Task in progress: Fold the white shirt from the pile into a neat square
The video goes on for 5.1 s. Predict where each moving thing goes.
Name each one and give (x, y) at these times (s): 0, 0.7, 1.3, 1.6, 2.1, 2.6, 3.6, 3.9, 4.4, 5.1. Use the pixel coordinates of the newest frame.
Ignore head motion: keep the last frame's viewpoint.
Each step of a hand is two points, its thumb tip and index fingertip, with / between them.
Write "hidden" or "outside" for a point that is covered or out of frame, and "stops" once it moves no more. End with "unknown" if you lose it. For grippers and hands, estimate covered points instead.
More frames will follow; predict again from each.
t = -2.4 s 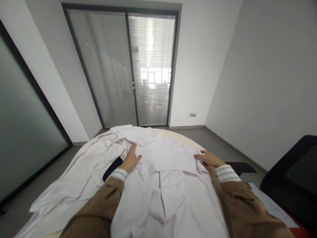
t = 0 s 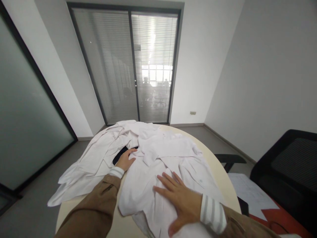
left hand: (134, 158)/(136, 150) (135, 157)/(136, 151) (136, 153)/(136, 149) (139, 150)/(138, 152) (139, 149)/(138, 149) (139, 151)/(140, 149) (128, 157)/(131, 154) (130, 157)/(131, 155) (126, 154)/(126, 153) (129, 153)/(129, 150)
right hand: (173, 234)/(155, 186) outside/(140, 235) outside/(129, 223) (149, 209)/(141, 197) (163, 166)/(160, 165) (161, 177)/(156, 166) (149, 148)/(148, 145) (145, 138)/(145, 137) (144, 129)/(143, 129) (139, 174)/(139, 156)

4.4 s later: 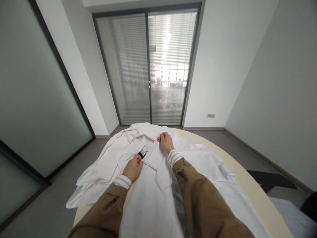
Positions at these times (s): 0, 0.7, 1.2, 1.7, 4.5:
white button-up shirt: (181, 186) (184, 195) (186, 200) (185, 196) (191, 191)
left hand: (141, 162)/(141, 162) (145, 163)/(144, 158) (151, 169)/(154, 163) (154, 177)/(156, 179) (152, 171)/(152, 165)
right hand: (160, 135)/(158, 135) (156, 191)/(155, 168) (166, 176)/(162, 167) (218, 157)/(215, 160) (226, 161)/(228, 164)

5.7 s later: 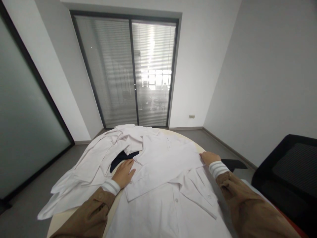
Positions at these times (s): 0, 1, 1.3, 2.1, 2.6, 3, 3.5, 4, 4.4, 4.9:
left hand: (134, 170)/(135, 161) (137, 172)/(134, 161) (137, 171)/(134, 160) (136, 171)/(134, 161) (135, 165)/(132, 155) (140, 170)/(143, 157) (149, 177)/(147, 158) (160, 177)/(156, 158) (157, 190)/(166, 192) (156, 195)/(161, 196)
right hand: (201, 154)/(202, 158) (191, 165)/(202, 173) (204, 192)/(201, 185) (173, 161)/(173, 154) (157, 165)/(159, 155) (152, 165)/(153, 154) (143, 171)/(143, 158) (153, 151)/(153, 158) (154, 162)/(155, 162) (154, 160)/(158, 164)

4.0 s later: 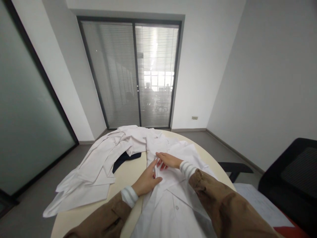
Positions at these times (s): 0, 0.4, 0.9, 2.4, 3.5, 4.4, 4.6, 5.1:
white button-up shirt: (175, 184) (177, 185) (177, 185) (177, 185) (172, 174) (172, 173) (174, 176) (178, 185)
left hand: (162, 179)/(158, 160) (159, 193)/(168, 195) (158, 198)/(163, 199) outside (169, 212)/(172, 184) (168, 199)/(174, 190) (170, 195)/(173, 195) (171, 202)/(175, 200)
right hand: (156, 152)/(155, 160) (156, 164)/(157, 164) (156, 162)/(160, 166) (163, 161)/(160, 158) (155, 142)/(157, 137) (158, 141)/(163, 135) (157, 150)/(161, 147) (164, 160)/(162, 152)

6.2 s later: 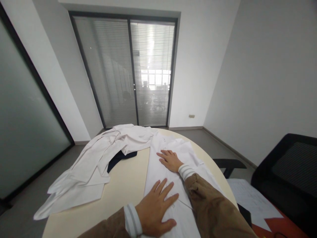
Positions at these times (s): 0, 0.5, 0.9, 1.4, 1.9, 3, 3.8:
white button-up shirt: (174, 181) (174, 181) (174, 182) (174, 182) (172, 183) (164, 183) (160, 184)
left hand: (175, 229)/(180, 196) (163, 186)/(166, 172) (164, 188)/(167, 173) (167, 186)/(169, 168) (168, 186)/(170, 168) (168, 193)/(184, 185) outside/(214, 237)
right hand: (160, 159)/(157, 154) (190, 148)/(194, 151) (190, 151)/(190, 149) (190, 153)/(186, 143) (177, 156)/(171, 146) (170, 165)/(169, 165) (166, 160)/(166, 161)

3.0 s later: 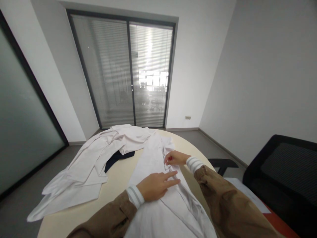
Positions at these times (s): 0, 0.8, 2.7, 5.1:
white button-up shirt: (161, 181) (157, 182) (156, 182) (156, 170)
left hand: (165, 190)/(180, 182) outside/(206, 227) outside (155, 182)/(159, 179)
right hand: (167, 164)/(166, 164) (163, 160)/(163, 161) (164, 159)/(162, 159) (167, 138)/(168, 138)

